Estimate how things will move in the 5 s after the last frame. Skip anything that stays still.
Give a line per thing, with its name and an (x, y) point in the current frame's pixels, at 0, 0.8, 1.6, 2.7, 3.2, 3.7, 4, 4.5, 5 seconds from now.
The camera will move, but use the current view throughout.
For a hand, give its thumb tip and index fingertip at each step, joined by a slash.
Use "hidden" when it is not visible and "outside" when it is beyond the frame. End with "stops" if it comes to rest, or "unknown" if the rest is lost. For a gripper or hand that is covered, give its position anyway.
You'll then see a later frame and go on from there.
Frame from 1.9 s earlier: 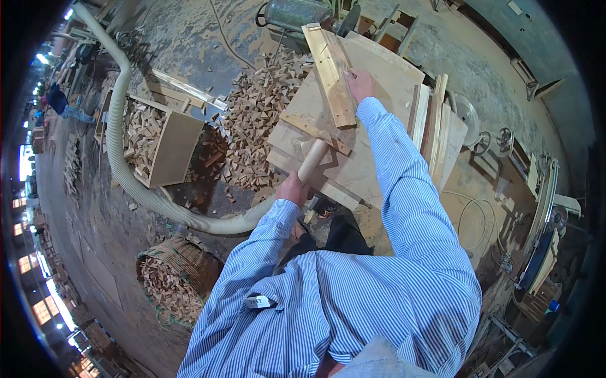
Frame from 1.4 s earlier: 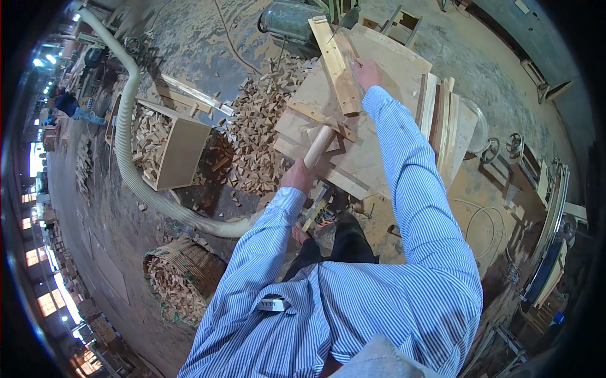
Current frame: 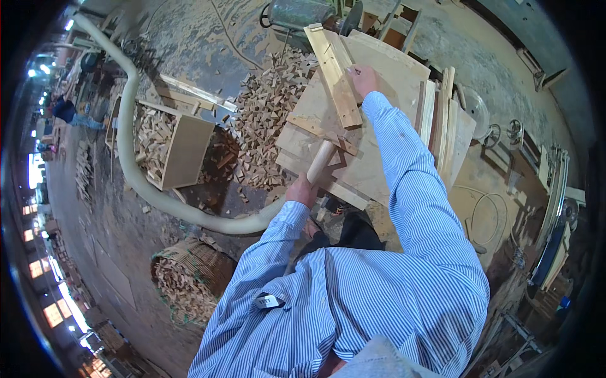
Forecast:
plywood sliding saw table with wooden handle: (369, 126) (377, 112) (363, 135) (378, 109) (368, 130) (368, 126) (375, 112) (380, 105) (368, 128)
tan wood strip: (349, 64) (357, 59) (342, 67) (361, 53) (346, 69) (342, 56) (350, 46) (366, 46) (345, 60)
left hand: (317, 185)/(305, 180) (322, 165)/(309, 161) (312, 193)/(300, 190) (325, 161)/(311, 159) (314, 187)/(302, 182) (316, 185)/(304, 181) (324, 167)/(310, 165) (326, 160)/(313, 158) (316, 185)/(303, 183)
right hand: (348, 69)/(351, 68) (360, 61)/(364, 60) (342, 76)/(346, 77) (362, 57)/(367, 54) (351, 79)/(355, 79) (345, 65)/(348, 65) (350, 53)/(352, 54) (366, 53)/(369, 53) (351, 69)/(352, 68)

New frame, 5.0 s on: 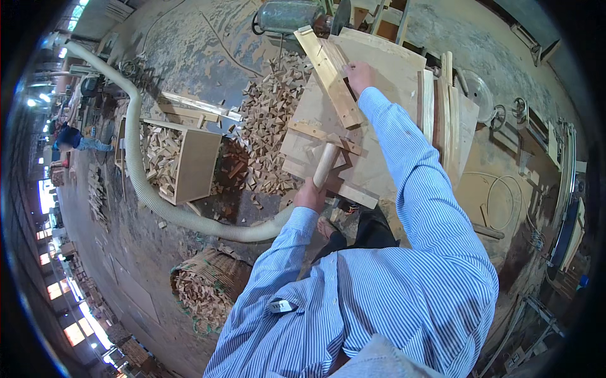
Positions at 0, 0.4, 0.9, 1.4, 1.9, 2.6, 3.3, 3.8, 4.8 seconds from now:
plywood sliding saw table with wooden handle: (370, 124) (370, 124) (377, 103) (375, 105) (369, 127) (374, 109) (375, 107) (366, 130) (374, 112)
tan wood strip: (339, 59) (334, 53) (341, 36) (352, 43) (332, 56) (336, 36) (345, 39) (332, 55) (331, 32)
left hand: (325, 187)/(312, 186) (325, 189)/(312, 187) (332, 164)/(319, 163) (329, 168)/(317, 166) (322, 192)/(310, 188) (329, 175)/(316, 173) (329, 172)/(316, 169) (322, 195)/(310, 192) (330, 175)/(317, 175)
right hand: (346, 66)/(347, 66) (337, 59)/(341, 60) (344, 41)/(345, 43) (354, 46)/(358, 45) (336, 62)/(339, 64) (337, 42)/(341, 44) (351, 40)/(354, 38) (337, 60)/(343, 63) (334, 35)/(338, 37)

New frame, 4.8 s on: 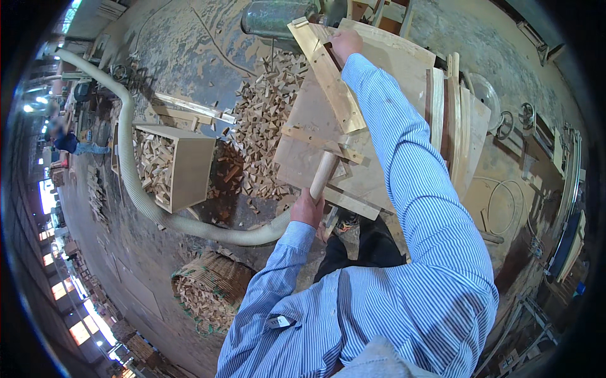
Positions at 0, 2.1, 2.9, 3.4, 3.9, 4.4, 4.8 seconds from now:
plywood sliding saw table with wooden handle: (372, 127) (348, 180) (347, 199) (350, 186) stops
bundle of pale wood strips: (437, 111) (437, 111) (437, 111) (437, 111) (412, 200) (386, 176) (373, 165)
left hand: (323, 197)/(310, 196) (285, 294)/(290, 296) (225, 254)/(223, 252) (280, 295)/(294, 293) (232, 251)/(233, 248) (294, 242)/(284, 236) (297, 244)/(286, 241)
right hand: (328, 37)/(333, 39) (276, 253)/(280, 241) (272, 257)/(280, 244) (272, 260)/(274, 242) (406, 210)/(419, 199) (383, 179)/(395, 168) (366, 167)/(378, 159)

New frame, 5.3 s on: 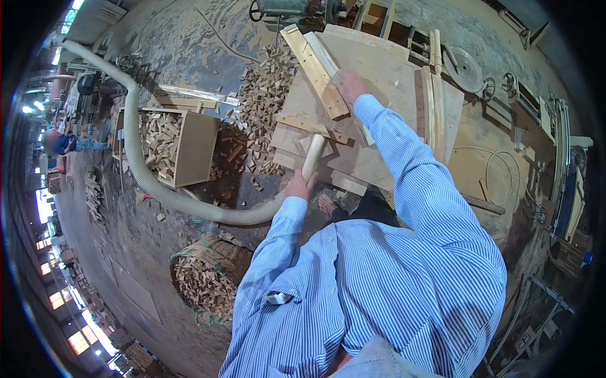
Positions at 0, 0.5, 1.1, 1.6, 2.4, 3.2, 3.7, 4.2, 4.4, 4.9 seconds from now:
plywood sliding saw table with wooden handle: (356, 112) (361, 106) (372, 74) (375, 60) (366, 89) (373, 73) (378, 58) (372, 76) (368, 84) (367, 84)
bundle of pale wood strips: (341, 83) (339, 74) (351, 43) (360, 34) (350, 62) (352, 39) (359, 27) (353, 42) (347, 48) (341, 41)
left hand: (315, 175)/(302, 178) (320, 172)/(307, 171) (331, 137)/(318, 136) (336, 118)/(323, 118) (326, 152)/(312, 153) (331, 135)/(318, 135) (335, 117)/(322, 115) (330, 136)/(316, 137) (327, 146)/(314, 147) (327, 150)/(314, 148)
right hand: (336, 83)/(341, 77) (339, 73)/(342, 71) (348, 45)/(351, 44) (352, 34)/(352, 30) (352, 68)/(357, 65) (351, 45)/(352, 43) (354, 34)/(358, 34) (357, 52)/(362, 50) (351, 60)/(357, 59) (341, 49)/(347, 50)

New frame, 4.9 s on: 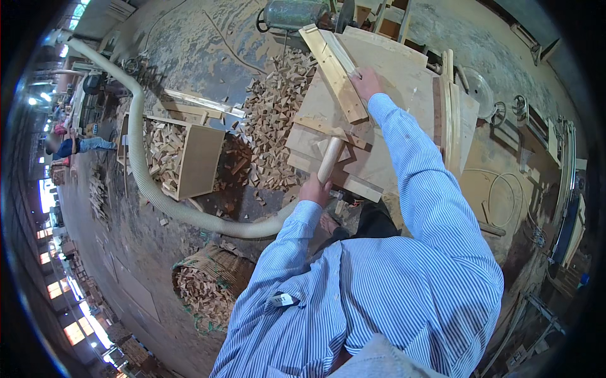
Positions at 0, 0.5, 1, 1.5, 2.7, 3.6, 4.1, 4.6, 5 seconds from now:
plywood sliding saw table with wooden handle: (375, 117) (382, 96) (383, 95) (375, 120) (383, 90) (374, 122) (376, 117) (383, 94) (382, 94)
bundle of pale wood strips: (350, 70) (358, 53) (362, 54) (356, 73) (358, 46) (349, 73) (346, 61) (354, 43) (359, 46)
left hand: (330, 183)/(317, 180) (338, 159)/(325, 156) (337, 156)/(322, 155) (329, 182)/(315, 181) (338, 154)/(326, 152) (327, 185)/(315, 183) (330, 183)/(317, 179) (338, 158)/(325, 155) (336, 156)/(322, 154)
right hand: (350, 76)/(356, 76) (357, 56)/(361, 56) (364, 61)/(368, 59) (360, 81)/(363, 80) (358, 50)/(359, 50) (352, 77)/(356, 77) (348, 65)/(352, 65) (354, 47)/(356, 46) (362, 54)/(365, 53)

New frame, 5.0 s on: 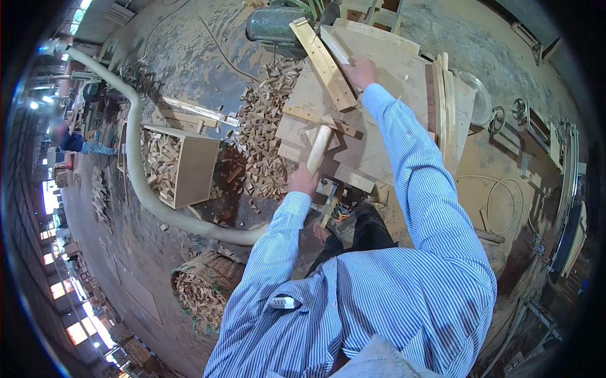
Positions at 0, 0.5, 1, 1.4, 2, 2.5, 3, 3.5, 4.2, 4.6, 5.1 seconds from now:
plywood sliding saw table with wooden handle: (366, 106) (358, 129) (359, 133) (365, 112) (367, 108) (359, 129) (359, 129) (366, 105) (363, 120) (358, 134) (363, 122)
bundle of pale wood strips: (341, 56) (332, 78) (327, 69) (333, 52) (345, 51) (330, 74) (324, 61) (334, 45) (335, 60) (319, 61) (324, 49)
left hand: (319, 172)/(305, 169) (312, 195)/(299, 194) (313, 200)/(300, 197) (319, 181)/(306, 177) (320, 173)/(307, 171) (313, 195)/(301, 193) (314, 198)/(301, 193) (322, 173)/(309, 169) (315, 187)/(303, 184) (311, 202)/(300, 198) (316, 189)/(305, 186)
right hand: (344, 65)/(348, 62) (339, 89)/(342, 86) (331, 78)/(333, 76) (338, 61)/(339, 60) (348, 64)/(355, 60) (339, 85)/(342, 83) (330, 71)/(334, 70) (337, 51)/(340, 50) (342, 73)/(348, 69) (325, 74)/(330, 70) (329, 61)/(333, 58)

